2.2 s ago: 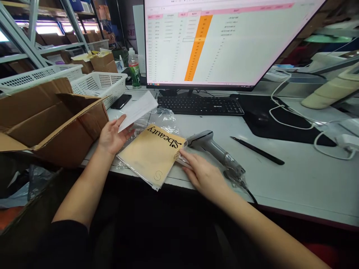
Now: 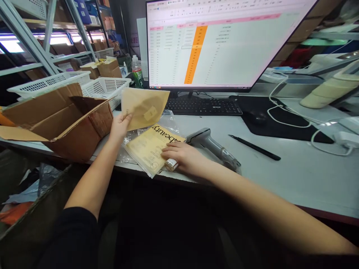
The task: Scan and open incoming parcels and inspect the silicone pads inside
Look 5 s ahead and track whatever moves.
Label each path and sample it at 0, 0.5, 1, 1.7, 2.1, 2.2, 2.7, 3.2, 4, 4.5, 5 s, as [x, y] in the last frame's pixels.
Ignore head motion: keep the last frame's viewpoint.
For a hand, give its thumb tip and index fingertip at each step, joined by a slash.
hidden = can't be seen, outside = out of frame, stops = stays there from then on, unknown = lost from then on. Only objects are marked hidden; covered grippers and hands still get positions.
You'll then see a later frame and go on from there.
yellow Sbeauty pouch with sticker: [144, 108] [139, 111] [130, 113] [138, 109] [135, 110] [142, 112] [152, 143] [161, 139] stops
yellow Sbeauty pouch: [153, 148] [150, 145] [176, 110] [166, 145] [167, 168] stops
small bottle with white cap: [172, 164] [161, 160] [227, 88] [193, 121] [185, 139] [184, 140] [189, 148] [180, 145] [154, 139] stops
gray barcode scanner: [213, 147] [213, 147] [213, 147] [213, 147] [213, 147] [213, 147] [213, 147] [213, 147] [209, 144] [203, 150] [215, 148]
left hand: [134, 114]/[135, 113] [132, 118]/[131, 117] [132, 118]/[132, 119] [129, 118]/[128, 115] [126, 118]/[126, 113] [131, 123]/[133, 117] [128, 152]/[140, 151] [177, 158]/[173, 130] [150, 129]/[155, 128] [147, 129]/[154, 126] [152, 133]/[154, 128]
right hand: [173, 161]/[163, 159] [161, 156]/[160, 156] [201, 97]/[203, 96] [184, 127]/[185, 123] [181, 137]/[178, 131] [182, 138]/[177, 132] [189, 153]/[185, 144] [177, 150]/[177, 140] [197, 144]/[203, 126] [198, 154]/[189, 143] [209, 151]/[203, 131]

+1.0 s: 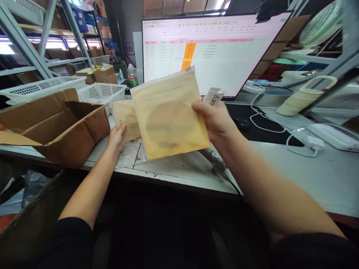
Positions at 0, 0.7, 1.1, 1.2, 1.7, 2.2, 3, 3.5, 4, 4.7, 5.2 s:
yellow Sbeauty pouch with sticker: [126, 118] [134, 114] [131, 115] [138, 117] [147, 146] [156, 143] stops
yellow Sbeauty pouch: [170, 116] [160, 149] [163, 171] stops
small bottle with white cap: [213, 98] [185, 126] [179, 143] [178, 144] [182, 151] [173, 148] [149, 143] [147, 142] [148, 144] [139, 116] [142, 127]
gray barcode scanner: [213, 159] [213, 159] [213, 159] [213, 159] [213, 159] [213, 159] [200, 148] [195, 152] [205, 151] [216, 153] [216, 153]
black computer mouse: [241, 123] [241, 123] [241, 123] [241, 123] [241, 123] [241, 123] [241, 123] [241, 123] [241, 123] [251, 120] [243, 122]
left hand: [128, 123]/[127, 123] [125, 123]/[124, 119] [122, 122]/[122, 118] [127, 127]/[129, 122] [123, 156]/[135, 155] [171, 160]/[167, 134] [146, 134]/[151, 132] [143, 133]/[149, 130] [147, 137]/[149, 132] [147, 113]/[142, 113] [146, 120]/[144, 120]
right hand: [191, 105]/[193, 103] [177, 132]/[178, 127] [175, 141]/[172, 135] [175, 141]/[170, 137] [182, 156]/[179, 147] [171, 153]/[171, 143] [190, 148]/[195, 130] [190, 156]/[182, 146] [200, 154]/[194, 136] [242, 116]/[247, 111] [238, 120]/[240, 115]

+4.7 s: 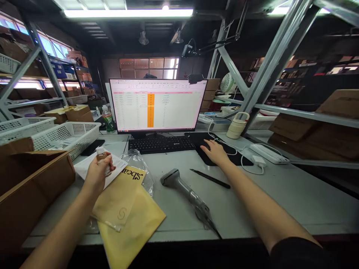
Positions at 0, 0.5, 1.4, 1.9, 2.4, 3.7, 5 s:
small bottle with white cap: [104, 161] [110, 172] [106, 173] [107, 173] [106, 172] [107, 172] [136, 178]
black computer mouse: [209, 149] [205, 149] [205, 148] [205, 148] [205, 149] [204, 149] [196, 151]
left hand: [113, 158]/[110, 156] [115, 161]/[114, 161] [112, 164]/[113, 161] [112, 164]/[113, 161] [112, 164]/[113, 161] [110, 164]/[112, 161] [132, 187]/[135, 173]
right hand: [201, 146]/[204, 141] [200, 148]/[201, 144] [201, 148]/[201, 145] [200, 148]/[201, 145] [200, 148]/[201, 145] [199, 148]/[199, 146] [147, 172]/[142, 166]

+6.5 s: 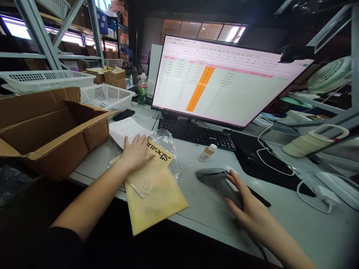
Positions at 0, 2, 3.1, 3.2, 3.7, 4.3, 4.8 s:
white instruction card: [129, 132] [181, 164] [150, 166] [158, 170] [164, 173] stops
gray barcode scanner: [225, 188] [222, 171] stops
left hand: [154, 154]/[150, 138] [164, 139]/[164, 138] [154, 140]/[147, 141] [155, 141]/[147, 142] [160, 150]/[150, 145] stops

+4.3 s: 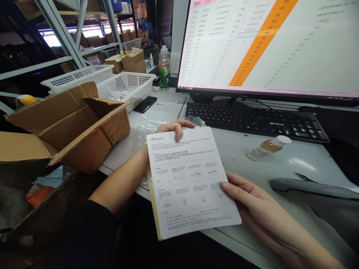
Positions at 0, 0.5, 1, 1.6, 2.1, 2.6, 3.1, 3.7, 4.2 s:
yellow Sbeauty pouch with sticker: [165, 178] [165, 178] [165, 178] [165, 178] [165, 178] [165, 178] [173, 162] [178, 114] [122, 135]
white instruction card: [192, 181] [192, 181] [193, 182] [192, 182] [191, 182] [321, 160] [241, 145] [294, 142] [243, 151]
left hand: [187, 148]/[173, 142] [187, 149]/[173, 142] [187, 149]/[174, 142] [184, 151]/[175, 143] [186, 149]/[178, 142] [184, 128]/[185, 114] [174, 147]/[165, 125] [159, 106]/[165, 103] [163, 142]/[172, 135]
right hand: [219, 180]/[205, 168] [219, 181]/[205, 170] [218, 182]/[203, 172] [218, 181]/[204, 172] [218, 183]/[204, 173] [255, 166]/[248, 160] [246, 164]/[242, 160] [264, 160]/[264, 160] [254, 161]/[253, 150]

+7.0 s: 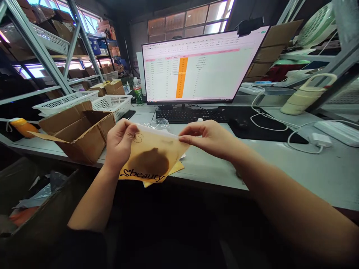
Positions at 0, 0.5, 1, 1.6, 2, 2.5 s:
yellow Sbeauty pouch with sticker: [153, 155] [153, 156] [157, 159] [189, 195] [185, 198] [176, 148]
left hand: [138, 126]/[137, 134] [132, 124]/[132, 133] [146, 130]/[144, 138] [180, 189]/[177, 193] [178, 188]/[178, 192] [142, 150]/[143, 158]
right hand: [177, 139]/[178, 142] [190, 144]/[189, 145] [183, 139]/[172, 142] [194, 198]/[191, 190] [192, 194]/[190, 202] [196, 149]/[198, 145]

